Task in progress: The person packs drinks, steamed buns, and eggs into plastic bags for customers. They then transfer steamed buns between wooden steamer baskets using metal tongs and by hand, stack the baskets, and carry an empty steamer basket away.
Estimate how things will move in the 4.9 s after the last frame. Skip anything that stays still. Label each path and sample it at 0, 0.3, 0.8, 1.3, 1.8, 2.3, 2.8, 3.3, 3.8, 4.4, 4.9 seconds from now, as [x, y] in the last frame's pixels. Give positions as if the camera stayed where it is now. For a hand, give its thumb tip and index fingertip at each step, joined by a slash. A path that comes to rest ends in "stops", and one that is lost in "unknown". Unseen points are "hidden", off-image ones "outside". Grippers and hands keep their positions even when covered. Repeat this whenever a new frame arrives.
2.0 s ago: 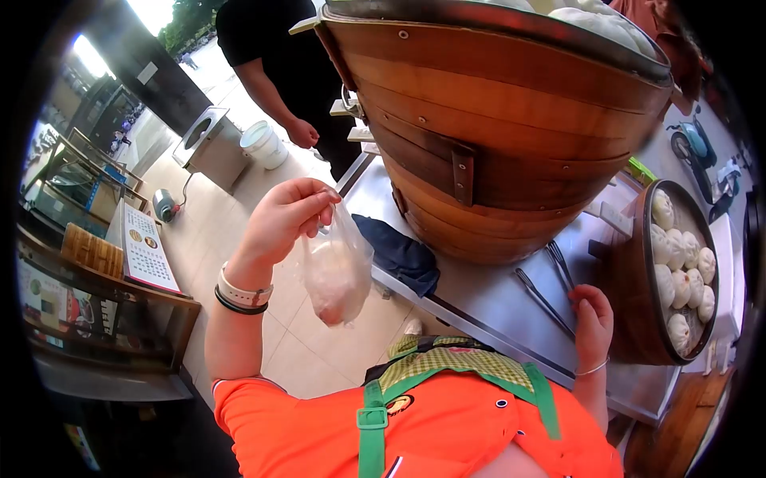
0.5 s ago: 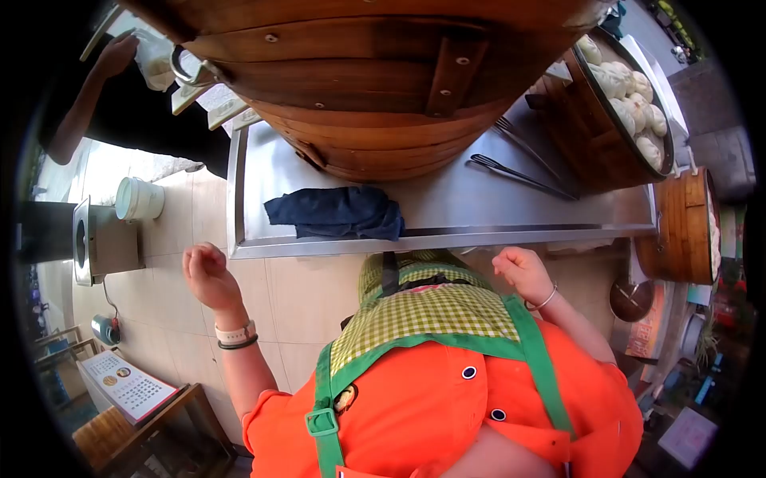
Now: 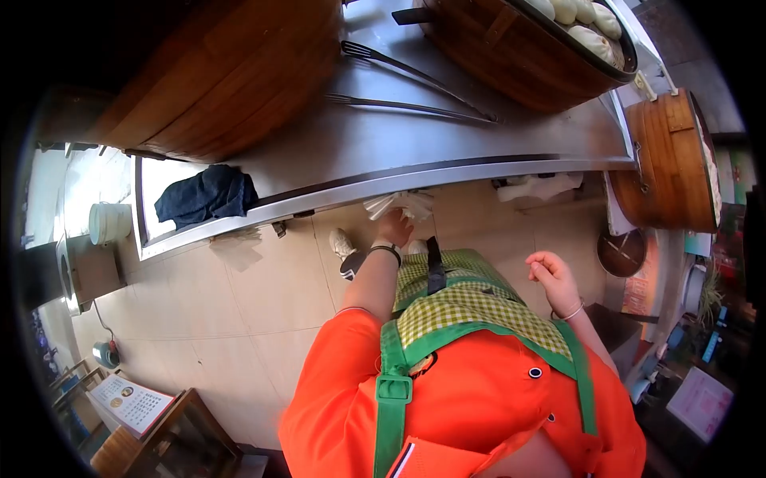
thin clear plastic bag: hidden [395, 209] [425, 267] [456, 270] [545, 242] [635, 192] [691, 199] [713, 234] [726, 247] hidden hidden
wooden steamer basket of buns: [694, 161] [694, 161] [694, 161] [694, 161] [694, 161] [694, 161] [694, 161] [694, 161] [687, 164] [703, 101] [697, 105]
left hand: [395, 206]/[401, 203] [393, 212]/[393, 210] [409, 282]/[410, 288] [433, 285]/[431, 289] [543, 245]/[537, 245] [642, 179]/[638, 187] [682, 171]/[672, 181] [726, 205]/[730, 192] [674, 90]/[674, 87] unknown
right hand: [532, 265]/[525, 265] [554, 294]/[548, 292] [482, 272]/[484, 270] [471, 269]/[468, 267] [540, 252]/[544, 252] [638, 187]/[636, 191] [702, 210]/[698, 212] [728, 259]/[729, 254] [714, 227]/[715, 227] unknown

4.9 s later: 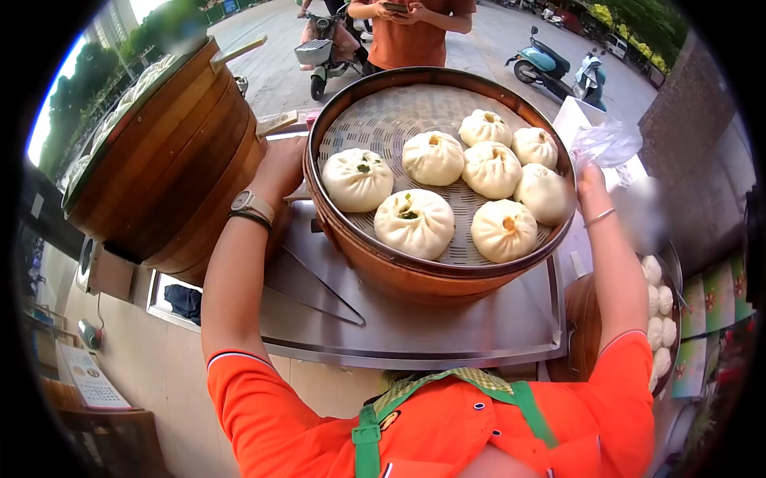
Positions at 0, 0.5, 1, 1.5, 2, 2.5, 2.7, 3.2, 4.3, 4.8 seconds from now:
thin clear plastic bag: [606, 143] [606, 200] [644, 388] [660, 411] [673, 325] [688, 306] [668, 294] [670, 285] [500, 350] [372, 327]
wooden steamer basket of buns: [439, 182] [450, 169] stops
white steamed bun: hidden [670, 333] [670, 333] [670, 333] [671, 329] [685, 317] [677, 295] [676, 287] hidden hidden
left hand: [308, 155]/[311, 147] [518, 339]/[511, 316] [624, 365]/[635, 359] [659, 411]/[665, 399] [641, 386]/[659, 375] [611, 373]/[625, 362] [612, 373]/[625, 361] [607, 366]/[619, 355] [477, 327]/[472, 327] [342, 291]/[348, 283]
right hand: [574, 147]/[568, 144] [634, 260]/[634, 256] [668, 392]/[665, 387] [652, 404]/[646, 408] [665, 341]/[672, 321] [684, 309]/[688, 301] [661, 302]/[680, 288] [668, 290]/[683, 282] [525, 346]/[487, 332] [395, 344]/[393, 334]

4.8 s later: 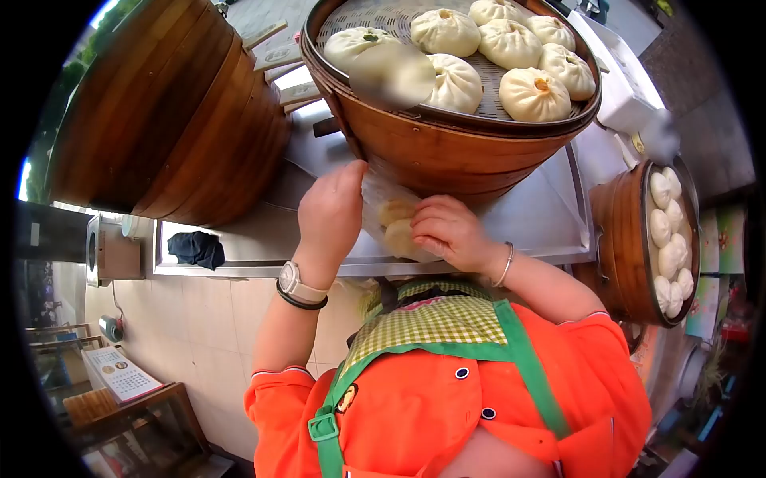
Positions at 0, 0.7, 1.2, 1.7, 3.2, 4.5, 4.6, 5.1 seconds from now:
thin clear plastic bag: [395, 219] [608, 232] [608, 73] [534, 46] outside stops
metal tongs: [342, 208] [342, 208] [342, 208] hidden [656, 182] [673, 128] [606, 47] outside
white steamed bun: [684, 285] [684, 285] [684, 285] [684, 285] [684, 285] [673, 92] [604, 22] [362, 11]
left hand: [354, 179]/[361, 167] [549, 210]/[579, 186] [554, 224]/[561, 215] [470, 237]/[469, 229] [670, 304]/[682, 305] [576, 281]/[594, 269] [546, 282]/[563, 268] [466, 275]/[474, 259]
right hand: [423, 240]/[419, 227] [617, 201]/[617, 198] [604, 42]/[606, 51] [551, 48]/[547, 48] [691, 313]/[687, 280] [721, 208]/[704, 219] [690, 128]/[683, 150] [491, 2]/outside

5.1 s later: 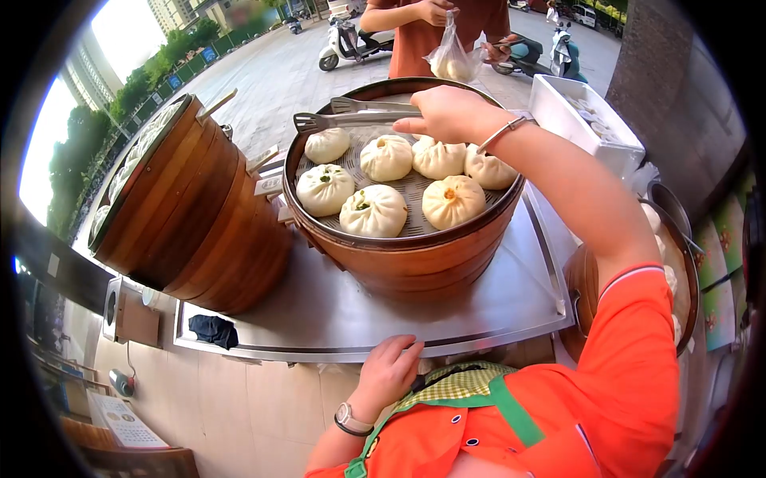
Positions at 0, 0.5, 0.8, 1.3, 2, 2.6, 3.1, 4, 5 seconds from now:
metal tongs: [371, 114] [707, 219] [721, 307] [703, 349] [688, 240] [410, 85] [705, 319] [695, 323] [628, 134]
white steamed bun: [672, 333] [672, 333] [672, 333] [677, 333] [651, 189] [355, 118] stops
white steamed bun: [651, 334] [651, 334] [651, 334] [651, 334] [651, 334] [651, 334] [651, 334] [691, 268] [392, 103]
left hand: [418, 358]/[421, 345] [522, 347]/[534, 336] [561, 351]/[577, 343] [586, 352]/[599, 349] [547, 351]/[559, 343] [442, 358]/[446, 347] [533, 350]/[545, 344] [549, 355]/[561, 347] [456, 352]/[464, 343]
right hand: [402, 130]/[427, 111] [688, 274]/[678, 239] [709, 351]/[727, 329] [695, 382]/[709, 358] [693, 274]/[674, 272] [444, 111]/[465, 92] [691, 357]/[707, 347] [701, 336]/[680, 340] [640, 188]/[657, 171]

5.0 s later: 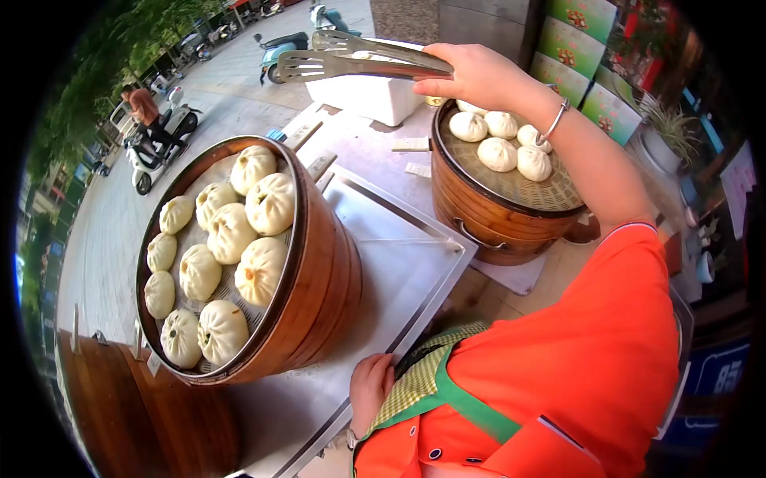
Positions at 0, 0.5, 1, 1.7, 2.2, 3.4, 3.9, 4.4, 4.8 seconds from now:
metal tongs: [365, 60] [569, 167] [561, 144] [584, 152] [240, 127] [534, 162] [397, 92] [220, 146] [541, 59]
white steamed bun: [534, 163] [536, 162] [534, 144] [551, 147] [213, 155] hidden [184, 240] stops
white steamed bun: [497, 154] [497, 154] [497, 154] [497, 154] [497, 154] [501, 159] [324, 101] [203, 180] [205, 177]
left hand: [391, 369]/[390, 357] [459, 312]/[464, 299] [464, 310]/[468, 297] [463, 310]/[467, 297] [418, 349]/[416, 338] [459, 309]/[463, 296] [433, 334]/[431, 322] [395, 368]/[390, 358] [436, 296]/[443, 280]
right hand: [422, 96]/[434, 62] [592, 193]/[598, 163] [588, 162]/[591, 163] [602, 165]/[607, 177] [297, 136]/[313, 119] [560, 176]/[561, 151] [441, 101]/[440, 120] [244, 151]/[264, 120] [545, 82]/[549, 91]

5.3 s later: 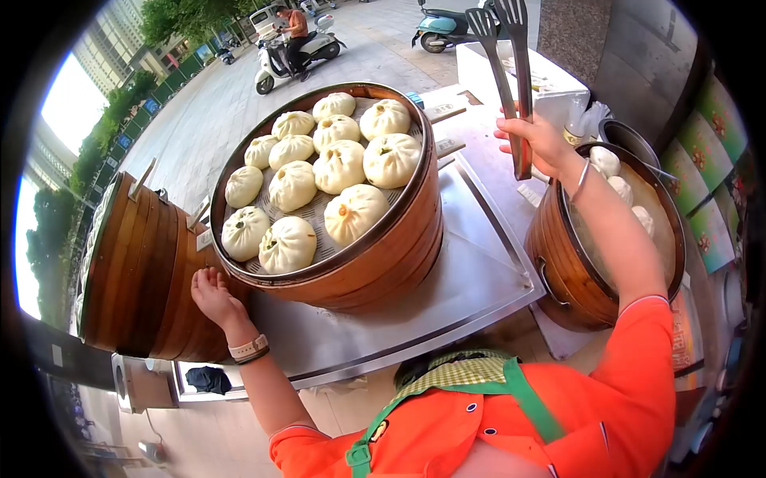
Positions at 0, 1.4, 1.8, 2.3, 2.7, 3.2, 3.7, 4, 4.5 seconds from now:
wooden steamer basket of buns: [323, 185] [109, 220] [99, 253] [89, 253] stops
metal tongs: [512, 84] hidden [113, 96] [151, 151] [452, 149] [636, 210] [671, 243] [602, 125] [313, 144]
white steamed bun: [642, 221] [642, 221] [642, 221] [642, 221] [642, 221] [642, 225] [659, 216] [607, 167] [327, 136]
white steamed bun: [620, 190] [620, 190] [620, 190] [620, 190] [620, 190] [620, 193] [637, 178] [564, 117] [300, 158]
left hand: [200, 271]/[200, 266] [35, 263]/[35, 251] [62, 312]/[62, 303] [74, 341]/[67, 342] unknown
right hand: [501, 120]/[502, 113] [163, 33]/[165, 40] [118, 115]/[120, 122] [138, 168]/[165, 158] unknown

